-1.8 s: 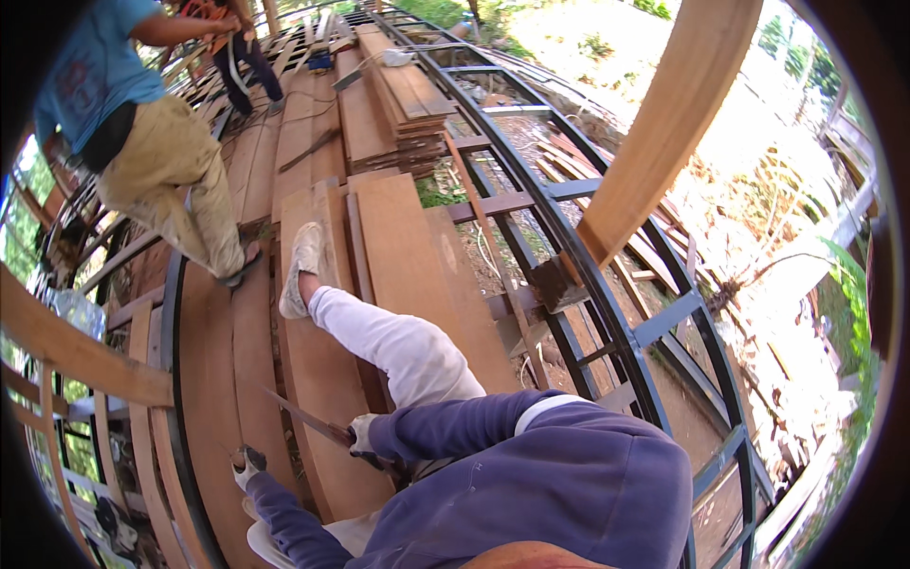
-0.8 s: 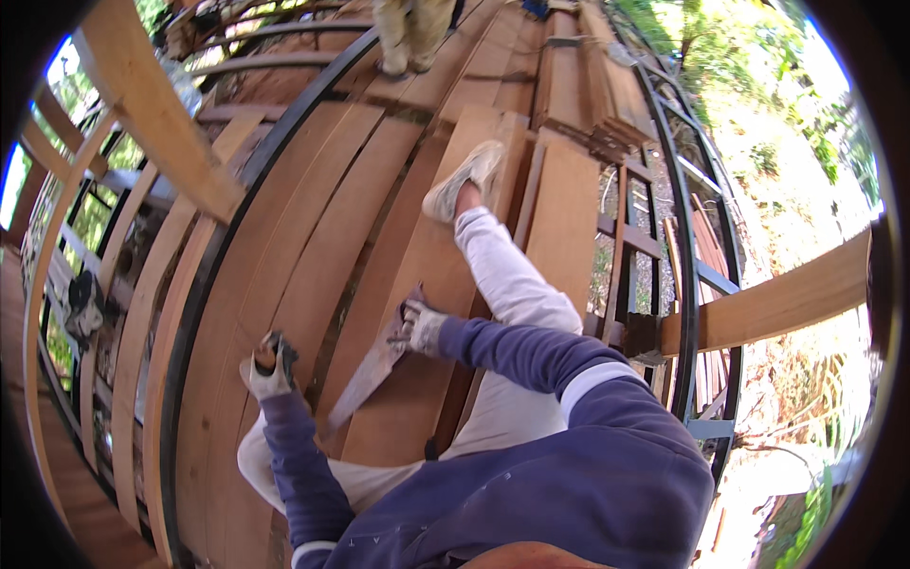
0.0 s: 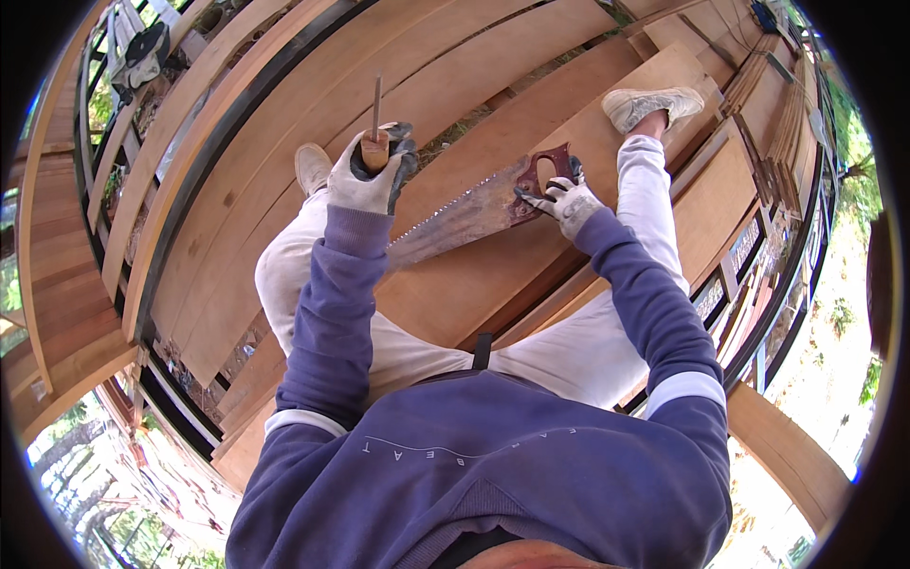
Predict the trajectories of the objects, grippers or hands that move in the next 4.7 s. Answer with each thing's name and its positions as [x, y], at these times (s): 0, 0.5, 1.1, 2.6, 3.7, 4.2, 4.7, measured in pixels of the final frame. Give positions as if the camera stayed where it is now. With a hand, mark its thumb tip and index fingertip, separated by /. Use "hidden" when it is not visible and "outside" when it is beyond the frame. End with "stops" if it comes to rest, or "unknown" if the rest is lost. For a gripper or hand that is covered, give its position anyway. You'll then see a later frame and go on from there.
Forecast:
hand saw with reddish-brown handle: [481, 211] [485, 210] [478, 204] [498, 209] [495, 191] stops
metal file with wooden handle: [375, 132] [382, 136] [500, 214] [552, 186] [536, 173] stops
left hand: [402, 151]/[397, 133] [402, 160]/[394, 138] [502, 241]/[495, 214] [428, 238]/[425, 232] [447, 257]/[426, 224] stops
right hand: [562, 215]/[528, 196] [574, 198]/[543, 184] [507, 234]/[511, 201] [543, 210]/[567, 180] [533, 198]/[554, 173] stops

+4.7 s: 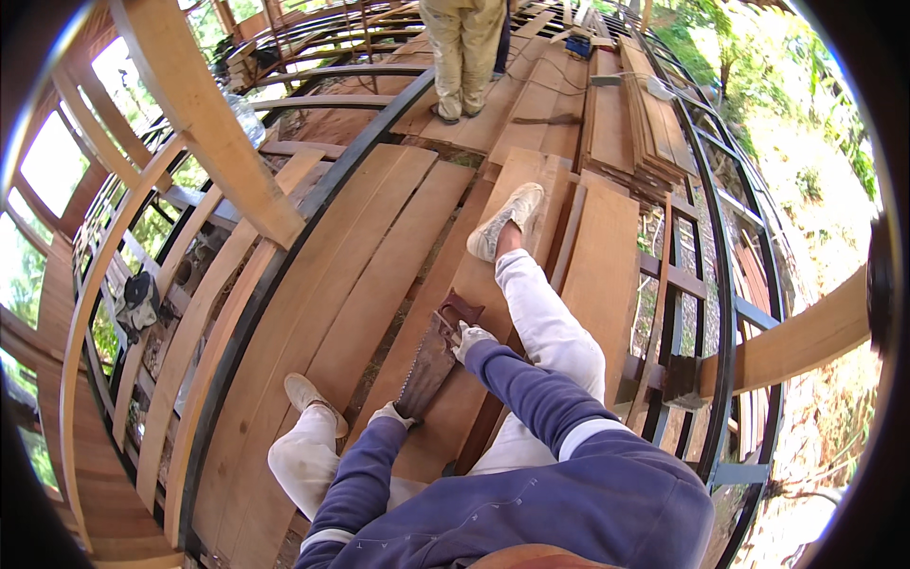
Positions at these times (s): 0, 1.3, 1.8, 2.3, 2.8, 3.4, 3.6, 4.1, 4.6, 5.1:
left hand: [416, 422]/[394, 407] [423, 413]/[404, 402] [418, 411]/[407, 408] [416, 421]/[413, 417] [404, 436]/[388, 427] [408, 433]/[384, 420] [407, 433]/[384, 420] [408, 434]/[385, 418] [410, 433]/[387, 416] [408, 427]/[383, 410]

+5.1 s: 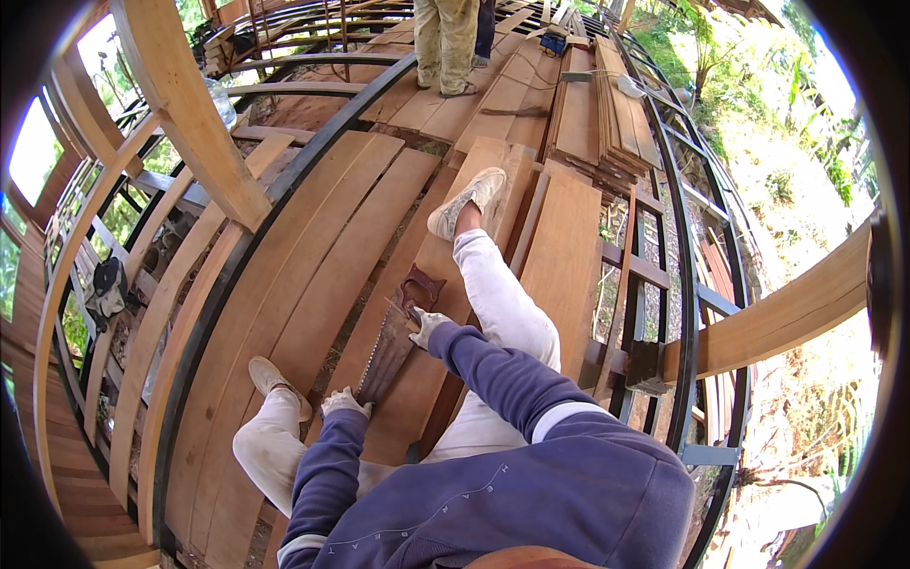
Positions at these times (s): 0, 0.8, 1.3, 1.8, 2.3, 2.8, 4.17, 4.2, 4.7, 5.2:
metal file with wooden handle: [407, 317] [406, 320] [406, 319] [406, 319] [405, 321] [404, 317] [404, 322] [403, 322] [397, 297] [520, 309]
right hand: [410, 336]/[418, 306] [410, 338]/[417, 309] [410, 337]/[417, 309] [410, 338]/[417, 309] [409, 339]/[416, 309] [409, 336]/[415, 305] [408, 338]/[415, 309] [408, 339]/[414, 309] [400, 324]/[407, 293] [515, 338]/[531, 303]

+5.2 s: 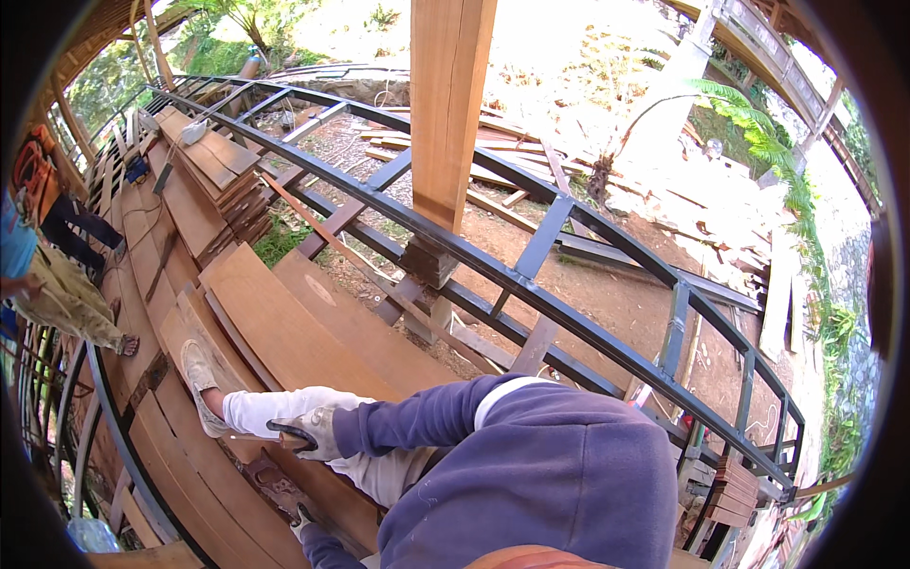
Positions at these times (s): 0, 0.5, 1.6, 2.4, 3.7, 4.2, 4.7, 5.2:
hand saw with reddish-brown handle: hidden hidden [315, 510] [314, 513] [337, 524] [336, 533] [341, 521] [340, 524]
metal file with wooden handle: [279, 440] [276, 433] [280, 474] [288, 480] [336, 551] [357, 544] [363, 547] [366, 549]
right hand: [303, 454]/[277, 424] [299, 449]/[276, 421] [303, 478]/[274, 467] [307, 482]/[278, 470] [353, 544]/[323, 540] [369, 537]/[343, 534] [372, 536]/[358, 539] [372, 541]/[360, 539]

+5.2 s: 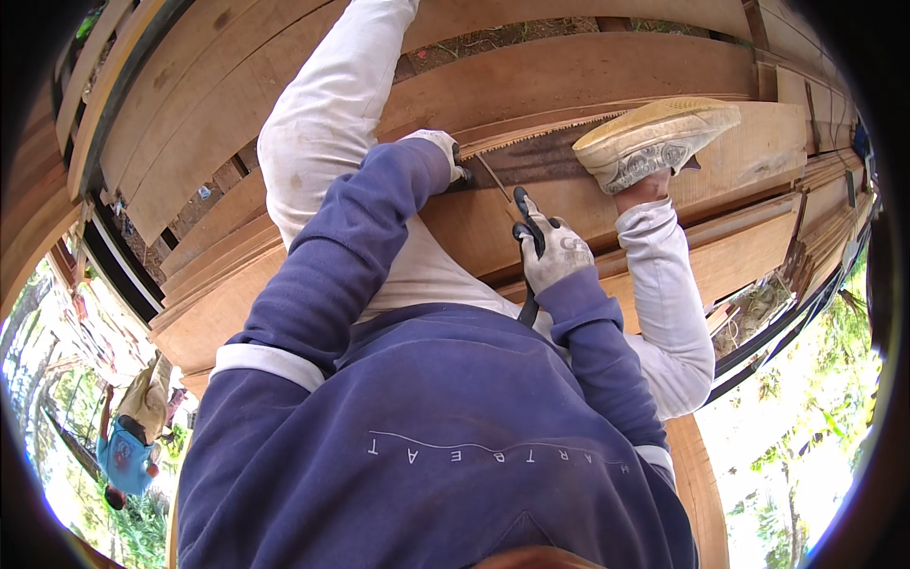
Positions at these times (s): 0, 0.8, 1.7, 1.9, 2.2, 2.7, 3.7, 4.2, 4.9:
metal file with wooden handle: [508, 199] [510, 176] [488, 202] [482, 206] [480, 206] [453, 176] [452, 168] [481, 199] outside
left hand: [459, 176]/[447, 164] [434, 185]/[427, 169] [430, 180]/[424, 169] [431, 181]/[425, 170] [435, 182]/[428, 172] [433, 181]/[431, 168] [436, 179]/[431, 167] [438, 179]/[429, 164] [398, 211]/[378, 183]
right hand: [527, 237]/[531, 205] [528, 218]/[531, 184] [509, 243]/[512, 214] [508, 246]/[511, 216] [503, 247]/[508, 220] [471, 208]/[477, 187] [467, 204]/[472, 175] [500, 240]/[510, 210] [458, 23]/outside

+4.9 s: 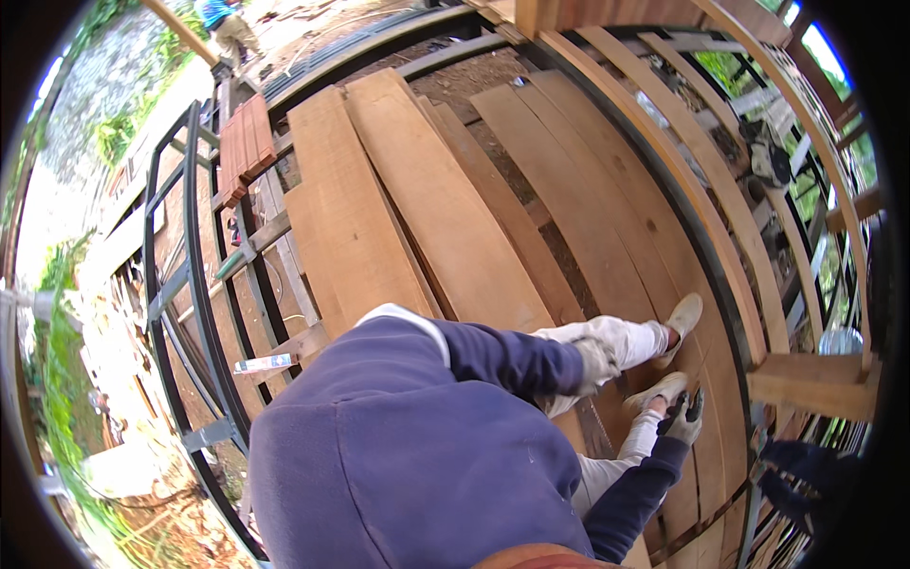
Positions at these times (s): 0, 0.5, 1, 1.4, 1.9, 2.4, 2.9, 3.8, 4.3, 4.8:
metal file with wooden handle: [691, 391] [674, 347] [653, 298] [650, 291] [642, 285] [639, 283] stops
right hand: [683, 395]/[696, 387] [664, 359]/[678, 362] [644, 323]/[653, 319] [643, 316]/[650, 313] [633, 310]/[643, 302] [633, 309]/[641, 311] [631, 310]/[641, 307] [630, 312]/[640, 306] stops

